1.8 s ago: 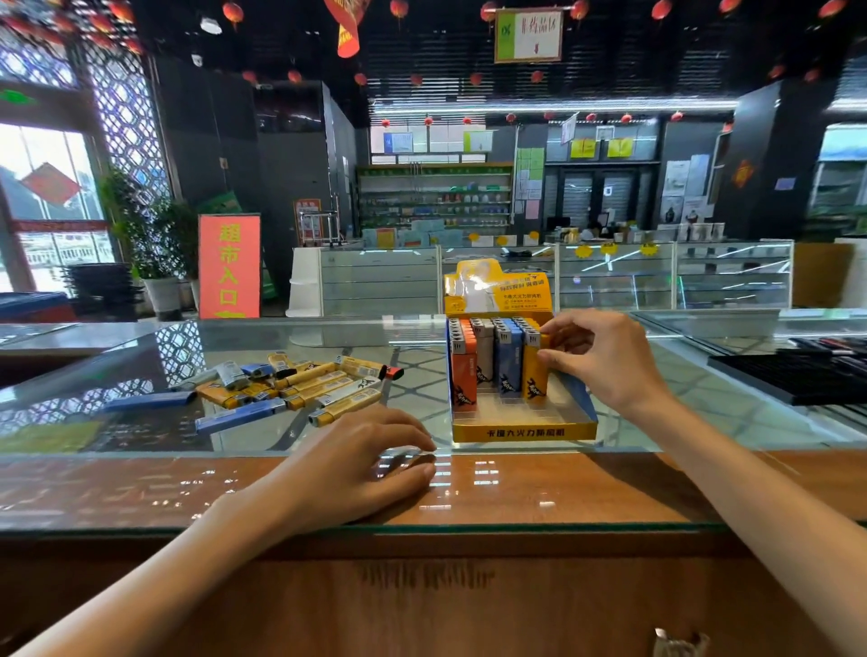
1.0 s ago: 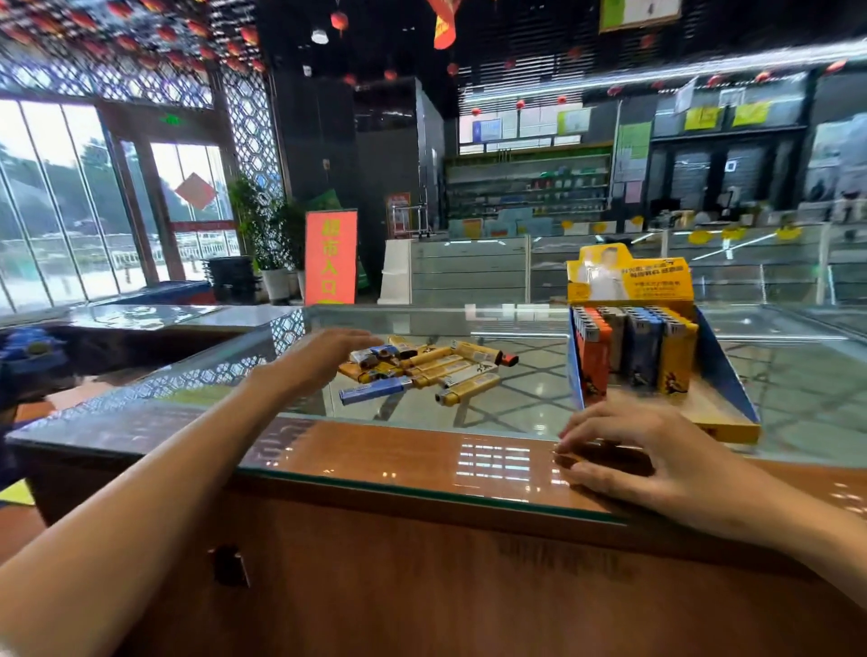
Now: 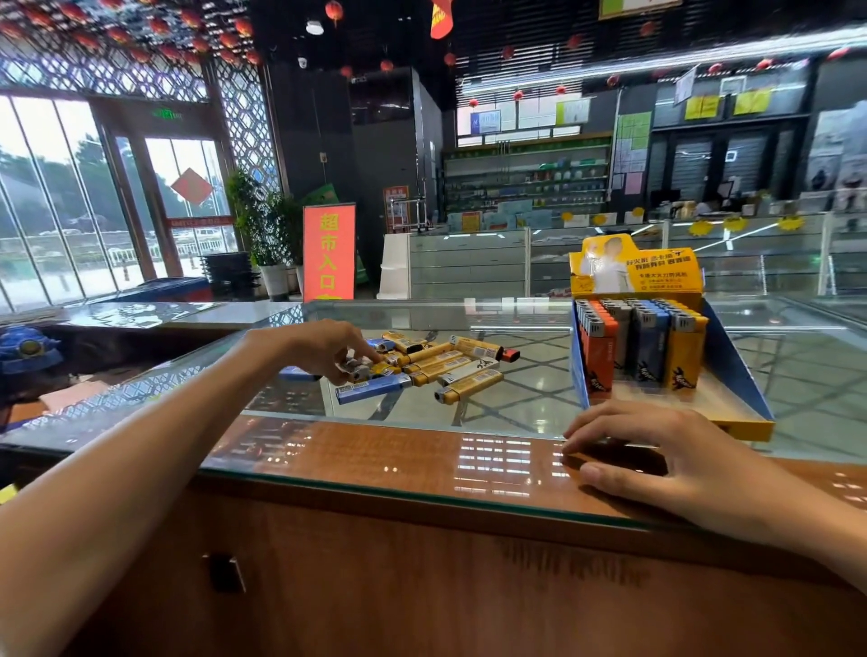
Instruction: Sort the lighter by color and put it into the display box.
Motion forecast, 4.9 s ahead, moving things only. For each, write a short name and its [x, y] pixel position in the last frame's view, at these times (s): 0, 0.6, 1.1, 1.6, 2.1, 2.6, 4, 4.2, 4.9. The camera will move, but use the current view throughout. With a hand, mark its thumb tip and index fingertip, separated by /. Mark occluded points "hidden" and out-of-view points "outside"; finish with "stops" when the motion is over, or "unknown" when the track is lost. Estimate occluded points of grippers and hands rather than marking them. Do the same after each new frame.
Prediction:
yellow lighter: [355, 371] [355, 371] [344, 370] [411, 358] [481, 391] [651, 366] [708, 353] [696, 361] [717, 365]
yellow lighter: [379, 367] [366, 364] [359, 358] [393, 324] [475, 358] [618, 340] [597, 339] [601, 339] [711, 314]
grey lighter: hidden [353, 368] [343, 362] [371, 355] [443, 404] [585, 370] [556, 372] [555, 372] [555, 382]
left hand: [343, 381]/[384, 358] [353, 386]/[344, 380] [342, 384]/[336, 380] [416, 345]/[432, 364] [485, 387]/[498, 394] [638, 353]/[654, 370] [599, 353]/[611, 364] [601, 351]/[614, 360] [606, 340]/[628, 353]
right hand: [582, 475]/[550, 448] [584, 478]/[553, 452] [586, 478]/[555, 451] [585, 474]/[553, 446] [581, 440]/[559, 415] [653, 341]/[641, 337] [706, 331]/[706, 310] [690, 341]/[689, 321] [730, 293]/[720, 286]

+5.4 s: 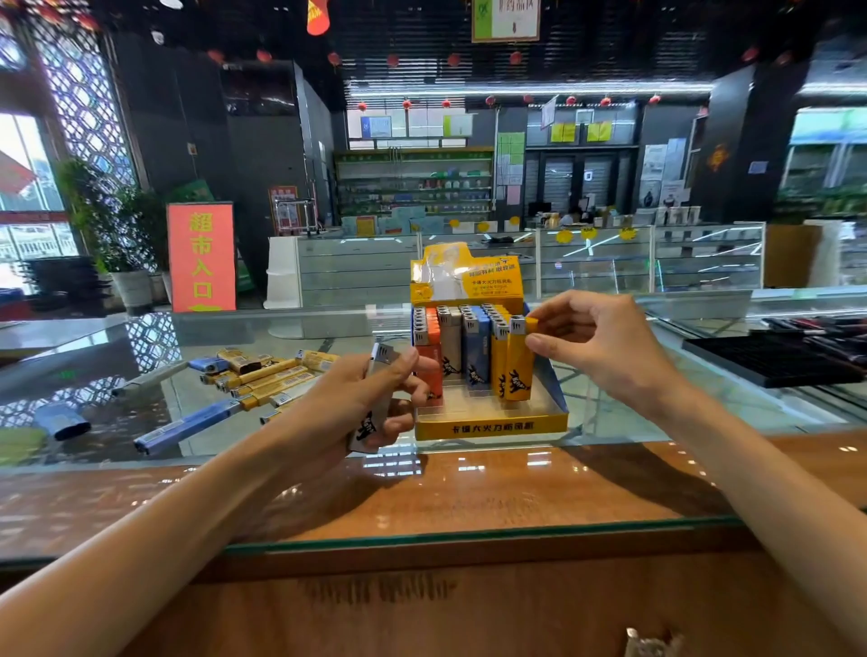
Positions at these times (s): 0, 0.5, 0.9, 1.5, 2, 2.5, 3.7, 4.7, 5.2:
grey lighter: [374, 398] [376, 403] [380, 406] [429, 414] [560, 297] [452, 334] [442, 347] stops
blue lighter: [187, 427] [187, 427] [187, 427] [187, 427] [187, 427] [187, 427] [181, 416] [87, 409] [144, 390]
grey lighter: [149, 378] [149, 378] [149, 378] [149, 378] [149, 378] [149, 378] hidden [118, 403] [187, 381]
left hand: [416, 351]/[439, 366] [420, 361]/[444, 370] [412, 375]/[425, 391] [454, 404]/[474, 387] [489, 492]/[508, 456] [486, 490]/[504, 459] [181, 416]/[158, 430] outside/[134, 395] [127, 405]/[205, 355]
right hand: [525, 343]/[527, 316] [519, 363]/[519, 339] [518, 364]/[522, 351] [445, 374]/[437, 364] [591, 267]/[577, 259] [453, 296]/[454, 287] [334, 489]/[319, 458] [335, 499]/[307, 462] [333, 499]/[307, 470]

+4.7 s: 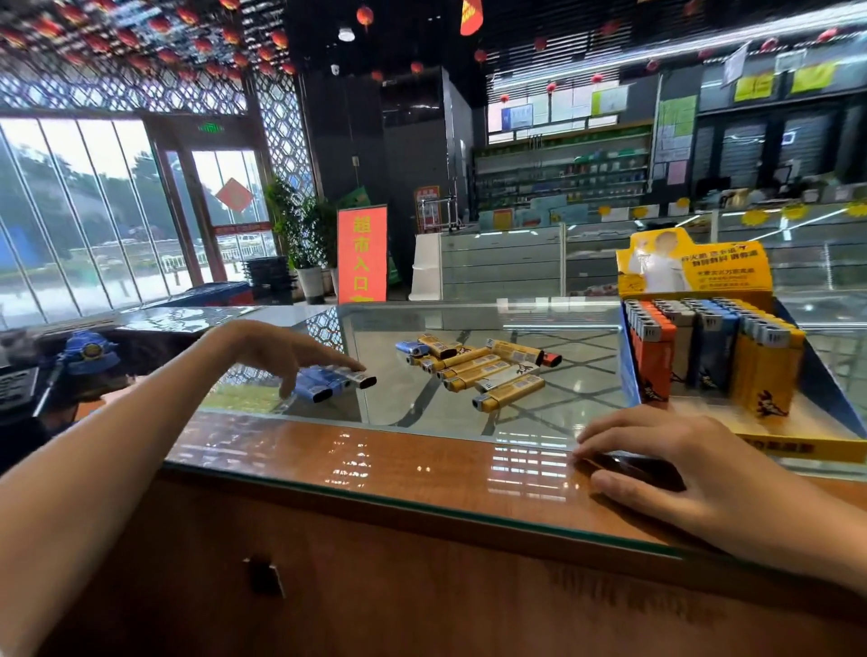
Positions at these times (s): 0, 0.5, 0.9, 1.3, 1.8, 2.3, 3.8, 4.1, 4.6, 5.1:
blue lighter: [329, 378] [364, 366] [363, 369] [362, 374] [389, 361] [382, 356] [464, 349] [472, 358] [460, 357] [445, 367]
blue lighter: [312, 387] hidden hidden hidden [377, 360] [369, 358] hidden hidden hidden [429, 361]
gold lighter: hidden hidden hidden [437, 354] [437, 354] [437, 354] hidden hidden [479, 337] [440, 330]
blue lighter: [412, 348] [413, 349] [392, 350] [392, 361] hidden hidden hidden hidden hidden hidden
grey lighter: [355, 375] [399, 361] [396, 372] stops
left hand: [279, 395]/[362, 369] [357, 378]/[412, 340] [358, 384]/[408, 343] [353, 391]/[384, 368] [397, 356]/[383, 370] [384, 340]/[387, 336] [498, 373]/[463, 367] [506, 379]/[460, 372] [490, 366]/[468, 361] [475, 359]/[475, 346]
right hand: [601, 494]/[548, 451] [599, 494]/[552, 458] [604, 495]/[556, 466] [601, 492]/[550, 452] [597, 489]/[550, 449] [600, 488]/[550, 449] [587, 478]/[554, 448] [587, 476]/[555, 446] [586, 477]/[554, 447] [600, 484]/[553, 452]

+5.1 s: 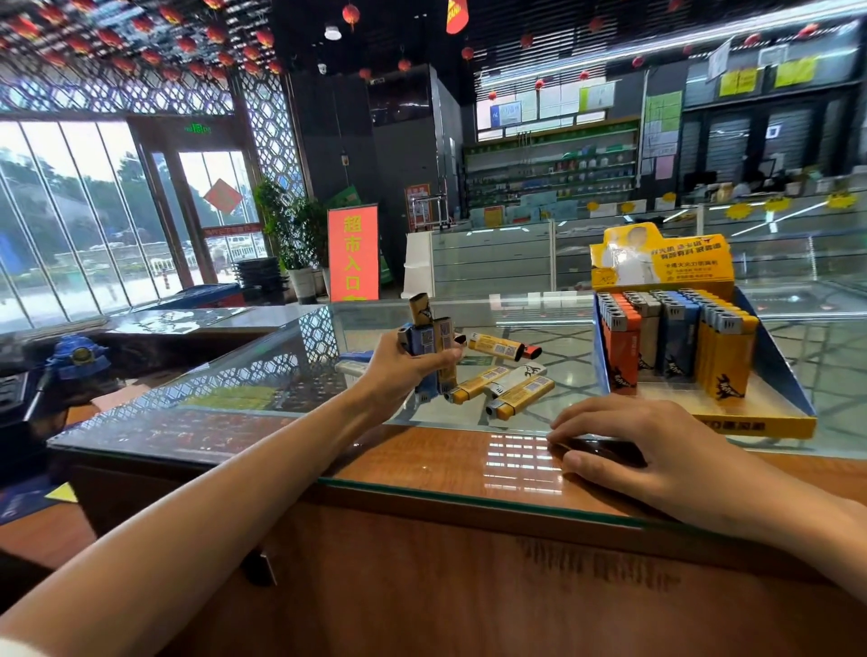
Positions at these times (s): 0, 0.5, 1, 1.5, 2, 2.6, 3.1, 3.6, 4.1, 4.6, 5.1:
blue lighter: [425, 360] [478, 354] [616, 363] [634, 335] [597, 320] [601, 322] [618, 339] [627, 340] [634, 351] [638, 352] [623, 326]
blue lighter: [412, 355] [464, 344] [599, 348] [619, 325] [575, 308] [579, 311] [600, 325] [613, 329] [618, 340] [620, 338] [602, 315]
gold lighter: [446, 354] [512, 344] [685, 364] [768, 363] [794, 337] [832, 299] [784, 242] [743, 287] [731, 303] hidden hidden
gold lighter: [423, 325] [492, 321] [646, 334] [675, 313] [627, 296] [634, 298] [659, 313] [692, 317] [712, 327] [724, 328] [802, 266]
left hand: [456, 352]/[456, 340] [524, 361]/[530, 351] [673, 377]/[678, 373] [694, 343]/[698, 344] [656, 317]/[659, 320] [657, 320]/[666, 321] [678, 333]/[683, 339] [696, 335]/[712, 320] [701, 347]/[691, 343] [712, 347]/[701, 334] [685, 314]/[689, 309]
right hand: [565, 463]/[525, 436] [571, 402]/[551, 373] [709, 346]/[710, 336] [766, 381]/[759, 368] [796, 329]/[734, 337] [832, 296]/[808, 262] [788, 218]/[784, 204] [738, 268]/[741, 244] [749, 282]/[723, 263] [725, 305]/[704, 296] [802, 269]/[776, 259]

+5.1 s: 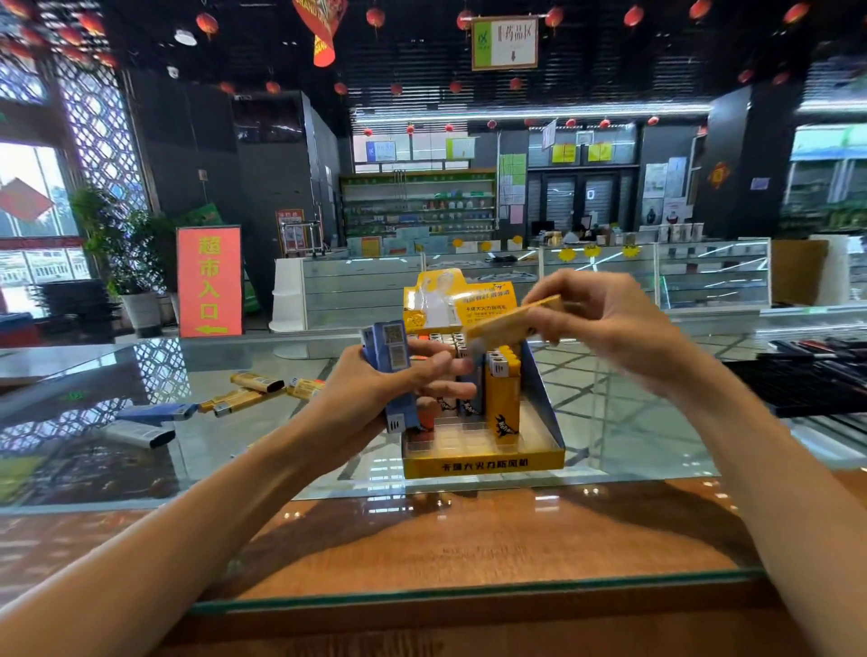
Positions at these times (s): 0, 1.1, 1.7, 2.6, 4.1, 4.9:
blue lighter: [396, 377] [403, 391] [447, 401] [455, 398] [564, 331] [556, 349]
blue lighter: [375, 366] [386, 380] [405, 396] [403, 397] [393, 387] [400, 395]
gold lighter: [512, 324] [537, 340] [515, 357] [513, 356] hidden hidden
left hand: [445, 364]/[456, 357] [446, 363]/[438, 379] [453, 387]/[476, 381] [454, 383]/[476, 382] [434, 347]/[455, 367] [443, 359]/[467, 386]
right hand: [534, 322]/[522, 310] [531, 324]/[534, 310] [517, 346]/[510, 318] [525, 331]/[508, 294] [576, 322]/[548, 329] [549, 346]/[546, 333]

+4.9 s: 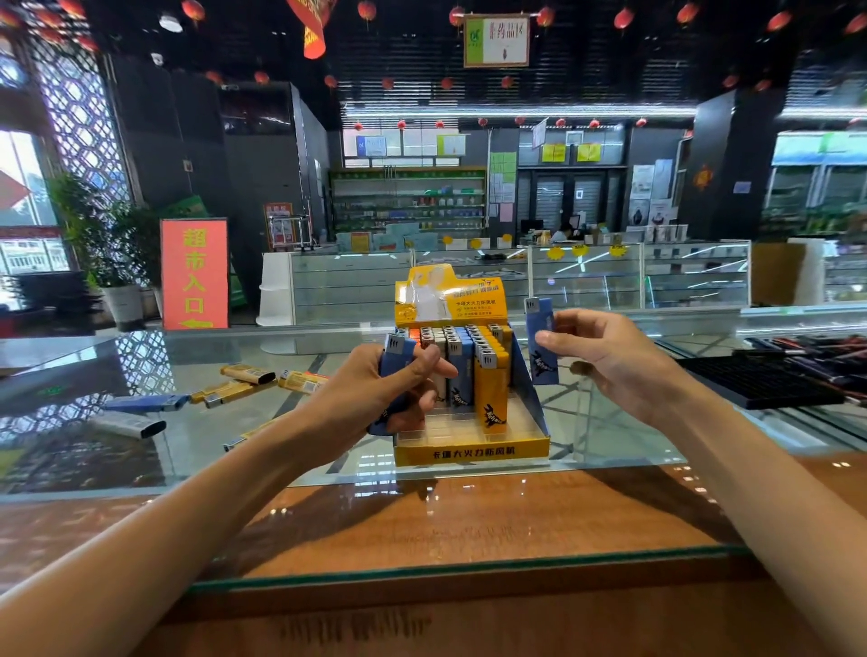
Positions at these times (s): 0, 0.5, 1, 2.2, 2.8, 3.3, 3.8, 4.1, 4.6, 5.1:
blue lighter: [542, 341] [520, 335] [465, 333] [460, 373] [462, 380] hidden hidden hidden hidden hidden
blue lighter: [392, 383] [392, 384] [377, 370] [414, 376] [415, 377] [467, 350] [461, 383] stops
bunch of yellow and white lighters: hidden hidden hidden hidden hidden [240, 454] [240, 454] [240, 454] [306, 429] [316, 409]
left hand: [434, 349]/[456, 376] [446, 364]/[439, 378] [428, 342]/[423, 359] [430, 363]/[446, 354] [433, 367]/[449, 356] [400, 455]/[406, 436] [398, 540]/[415, 494] [366, 499]/[380, 478] [348, 429]/[292, 441] [335, 428]/[321, 435]
right hand: [535, 339]/[532, 326] [515, 326]/[525, 305] [460, 329]/[457, 296] [460, 338]/[446, 327] [439, 314]/[436, 321] [477, 312]/[472, 304] [461, 351]/[459, 346] [470, 362]/[455, 331] [464, 522]/[453, 497] [468, 526]/[452, 496]

